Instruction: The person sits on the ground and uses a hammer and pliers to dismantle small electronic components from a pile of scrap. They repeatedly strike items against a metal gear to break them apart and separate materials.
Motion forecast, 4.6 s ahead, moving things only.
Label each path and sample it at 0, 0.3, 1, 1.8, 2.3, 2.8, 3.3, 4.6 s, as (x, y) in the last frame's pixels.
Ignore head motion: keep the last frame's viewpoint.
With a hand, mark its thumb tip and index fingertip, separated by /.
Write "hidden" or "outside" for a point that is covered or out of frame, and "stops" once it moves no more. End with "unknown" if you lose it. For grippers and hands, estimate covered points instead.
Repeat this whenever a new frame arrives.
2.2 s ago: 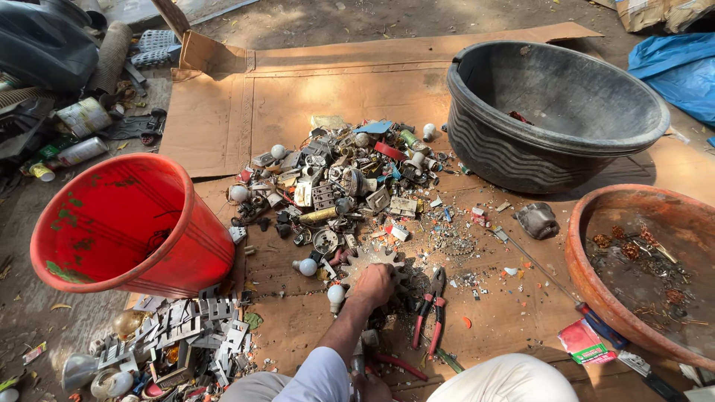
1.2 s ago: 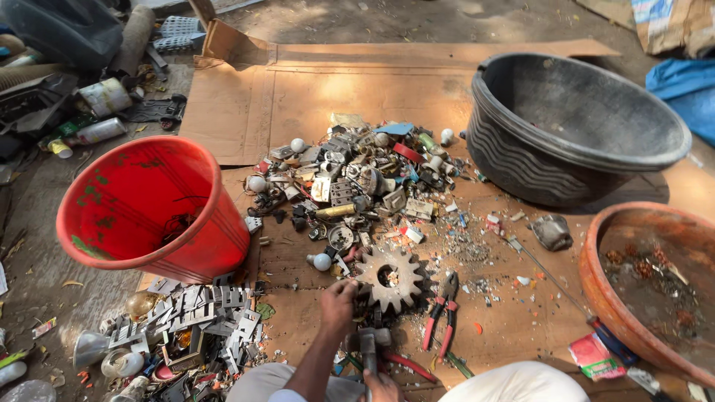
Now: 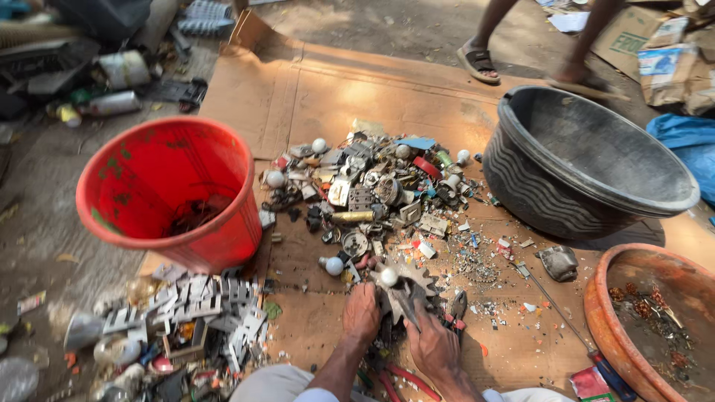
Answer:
metal hammer: (400, 299) (396, 298) (409, 297) (415, 332) stops
left hand: (373, 297)/(373, 292) (372, 297)/(372, 292) (368, 294)/(368, 290) (406, 307)/(401, 304) (408, 311)/(401, 309) (411, 314)/(409, 312) (396, 304)/(401, 310) (335, 271)/(345, 281)
right hand: (409, 322)/(419, 294) (407, 322)/(418, 297) (410, 319)/(422, 296) (417, 308)/(416, 298) (420, 307)/(417, 307) (421, 304)/(419, 305) (417, 303)/(413, 301) (590, 267)/(567, 258)

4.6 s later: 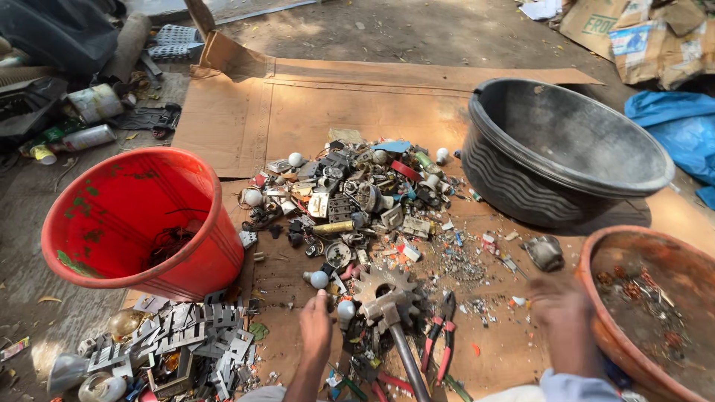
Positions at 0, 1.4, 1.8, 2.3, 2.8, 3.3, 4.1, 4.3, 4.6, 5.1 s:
left hand: (318, 292)/(330, 300) (347, 300)/(358, 302) (327, 307)/(331, 309) (354, 345)/(353, 346) (361, 344)/(363, 341) (351, 349)/(350, 354) (362, 355)/(360, 348) (358, 353)/(352, 354) (243, 328)/(247, 323) (343, 306)/(336, 287)
right hand: (571, 263)/(549, 255) (373, 303)/(369, 299) (426, 281)/(417, 279) (402, 327)/(402, 320) (392, 326)/(393, 319) (394, 327)/(395, 321) (389, 328)/(393, 321) (391, 326)/(394, 318) (397, 316)/(399, 311) (390, 345)/(395, 349)

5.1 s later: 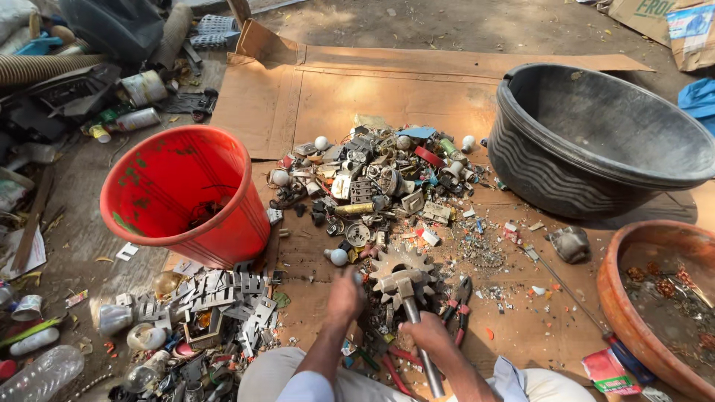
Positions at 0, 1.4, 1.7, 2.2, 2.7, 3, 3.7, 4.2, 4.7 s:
metal hammer: (411, 309) (402, 290) (405, 292) (404, 287) (400, 293) (409, 288) (405, 289) (405, 286) (408, 283)
small white light bulb: (359, 279) (374, 283) stops
left hand: (359, 285)/(353, 268) (377, 290)/(369, 270) (378, 290)/(370, 271) (378, 291)/(367, 267) (376, 292)/(367, 270) (372, 293)/(370, 275) (376, 287)/(372, 274) (377, 288)/(365, 251) (377, 284)/(373, 272)
right hand: (403, 325)/(407, 329) (401, 303)/(410, 299) (403, 306)/(411, 300) (400, 303)/(412, 297) (396, 310)/(407, 304) (401, 306)/(410, 307) (398, 305)/(406, 304) stops

